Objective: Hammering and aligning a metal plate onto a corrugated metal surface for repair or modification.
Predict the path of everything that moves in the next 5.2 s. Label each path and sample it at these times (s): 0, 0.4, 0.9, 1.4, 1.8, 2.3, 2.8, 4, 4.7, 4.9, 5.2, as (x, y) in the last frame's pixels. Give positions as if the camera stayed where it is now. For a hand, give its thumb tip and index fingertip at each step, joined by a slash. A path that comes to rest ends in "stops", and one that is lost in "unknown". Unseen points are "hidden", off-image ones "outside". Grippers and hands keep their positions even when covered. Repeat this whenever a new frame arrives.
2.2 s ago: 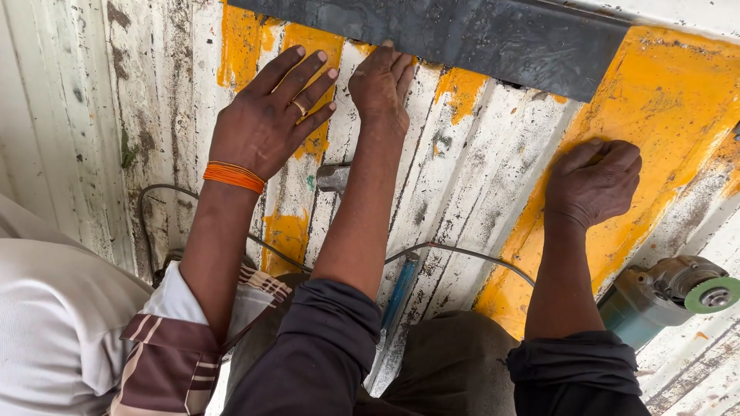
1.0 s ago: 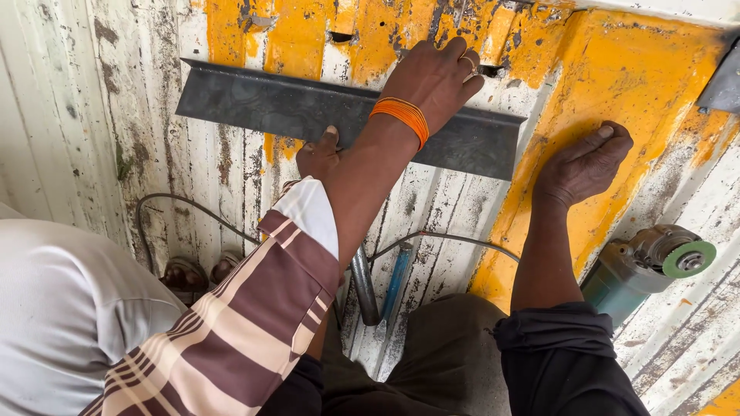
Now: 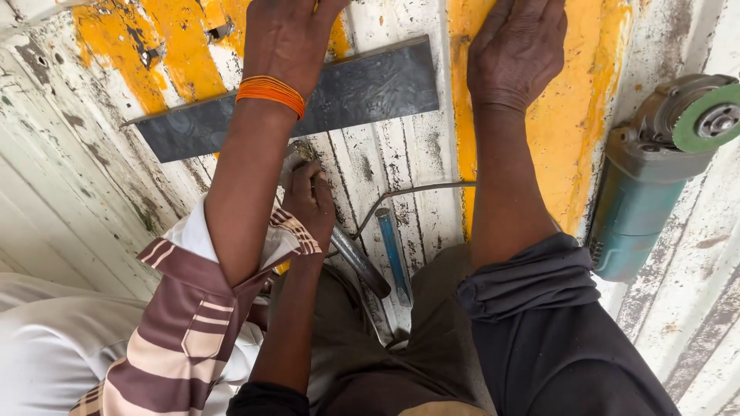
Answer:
left hand: (313, 8)/outside (310, 18)/(325, 6) (348, 179)/(346, 163) (349, 172)/(346, 156) (329, 114)/(317, 105) (343, 170)/(338, 153) (346, 174)/(339, 156) stops
right hand: outside outside outside outside outside outside outside outside/(543, 7) outside/(543, 7) outside/(539, 3) outside

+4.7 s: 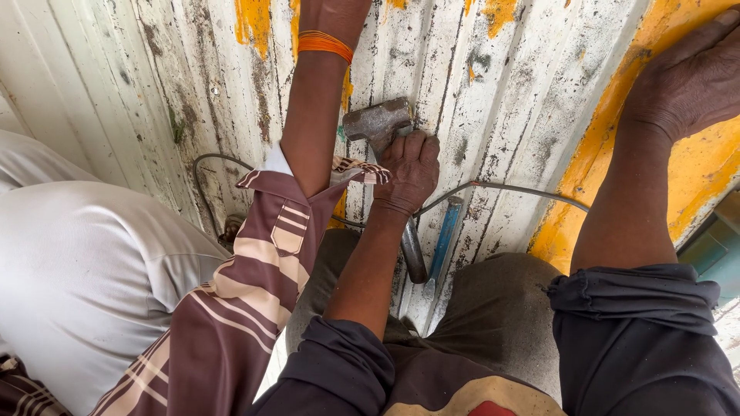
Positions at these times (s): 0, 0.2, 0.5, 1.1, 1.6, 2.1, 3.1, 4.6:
right hand: (713, 32)/(704, 46) (721, 28)/(709, 40) (719, 28)/(725, 20) (721, 25)/(727, 20) (724, 23)/(733, 16) (731, 19)/(739, 12) (734, 18)/outside (725, 34)/(730, 25)

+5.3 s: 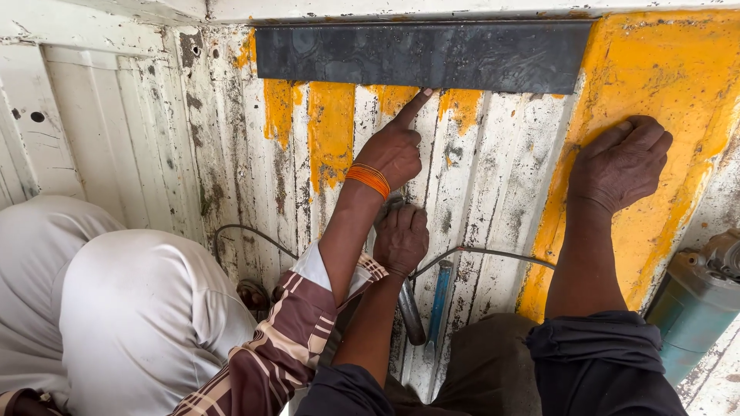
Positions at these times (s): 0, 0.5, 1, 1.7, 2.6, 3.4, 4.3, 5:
left hand: (408, 146)/(411, 151) (403, 147)/(409, 147) (402, 145)/(405, 145) (438, 244)/(440, 231) (422, 105)/(436, 76) (423, 110)/(443, 83) (435, 57)/(451, 47) (384, 201)/(363, 184)
right hand: (626, 133)/(633, 127) (629, 133)/(635, 127) (629, 134)/(636, 129) (633, 155)/(640, 152) (628, 142)/(636, 133) (630, 141)/(639, 131) (636, 137)/(648, 130) (640, 143)/(646, 139)

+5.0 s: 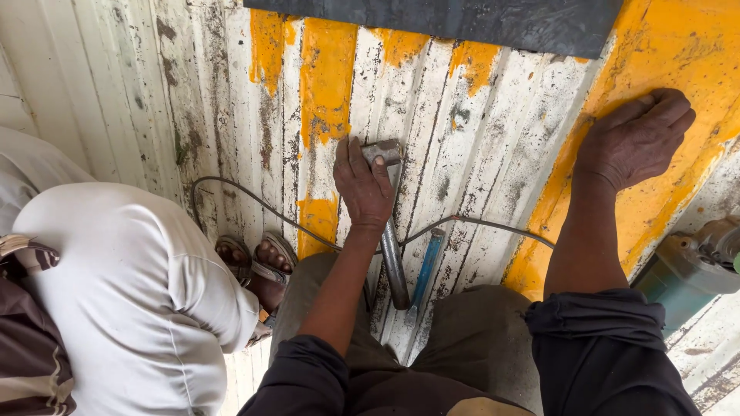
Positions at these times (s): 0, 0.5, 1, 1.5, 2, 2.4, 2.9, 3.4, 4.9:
long dark bent metal plate: (428, 14) (428, 14) (428, 14) (428, 14) (428, 14) (428, 14) (428, 14) (428, 14) outside
left hand: (375, 157)/(353, 137) (371, 154)/(346, 143) (369, 156)/(345, 146) (366, 156)/(342, 146) (366, 154)/(343, 144) (367, 156)/(344, 145) (368, 156)/(346, 147) (366, 159)/(343, 149) (363, 162)/(338, 151)
right hand: (646, 108)/(652, 105) (651, 107)/(654, 106) (653, 107)/(660, 101) (431, 63)/(417, 34) (445, 64)/(420, 41) (470, 61)/(441, 47) (420, 100)/(409, 76) (480, 156)/(486, 140) (583, 26)/(562, 45)

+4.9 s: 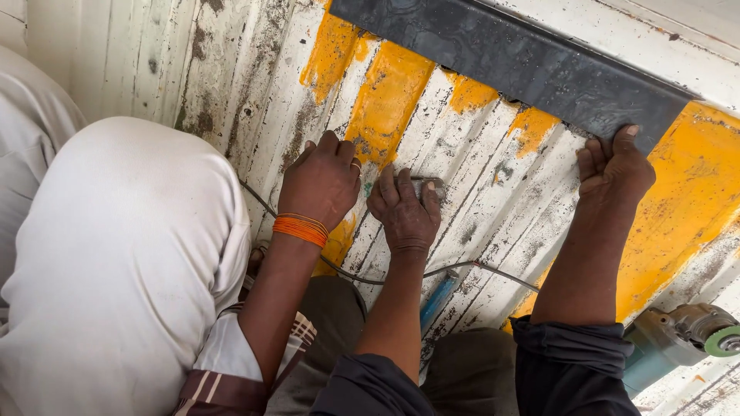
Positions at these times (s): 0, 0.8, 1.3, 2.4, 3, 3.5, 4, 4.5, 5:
long dark bent metal plate: (497, 53) (474, 73) hidden (487, 75) (525, 69) (549, 70) (649, 146) (679, 137) (679, 137)
left hand: (427, 185)/(404, 169) (427, 183)/(405, 168) (427, 183)/(405, 168) (431, 181)/(408, 167) (515, 105)/(518, 104) (504, 97)/(526, 113) (539, 176)/(519, 180) (545, 177)/(567, 210) (422, 134)/(486, 139)
right hand: (634, 123)/(610, 132) (676, 159)/(669, 165) (651, 141)/(656, 149) (664, 131)/(662, 142) (685, 113)/(687, 139) (680, 122)/(679, 127) outside/(732, 223) outside (589, 253)/(595, 250)

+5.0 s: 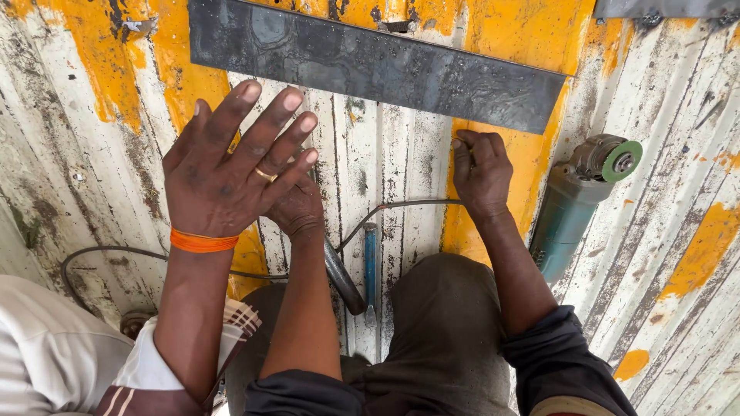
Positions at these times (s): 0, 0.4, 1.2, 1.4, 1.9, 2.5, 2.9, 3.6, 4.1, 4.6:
left hand: (189, 118)/(256, 90) (334, 90)/(373, 109) (297, 49)/(283, 70) (240, 24)/(231, 53) (262, 20)/(255, 28) (264, 18)/(263, 18) (263, 13)/(263, 16) (281, 71)/(265, 57) (360, 60)/(436, 16) (360, 57)/(435, 19)
right hand: (461, 139)/(464, 133) (458, 133)/(462, 127) (454, 134)/(459, 128) (457, 135)/(462, 130) (461, 66)/(477, 18) (493, 75)/(519, 39) (493, 122)/(514, 99) (492, 125)/(514, 103) (485, 132)/(503, 113) (490, 130)/(507, 109)

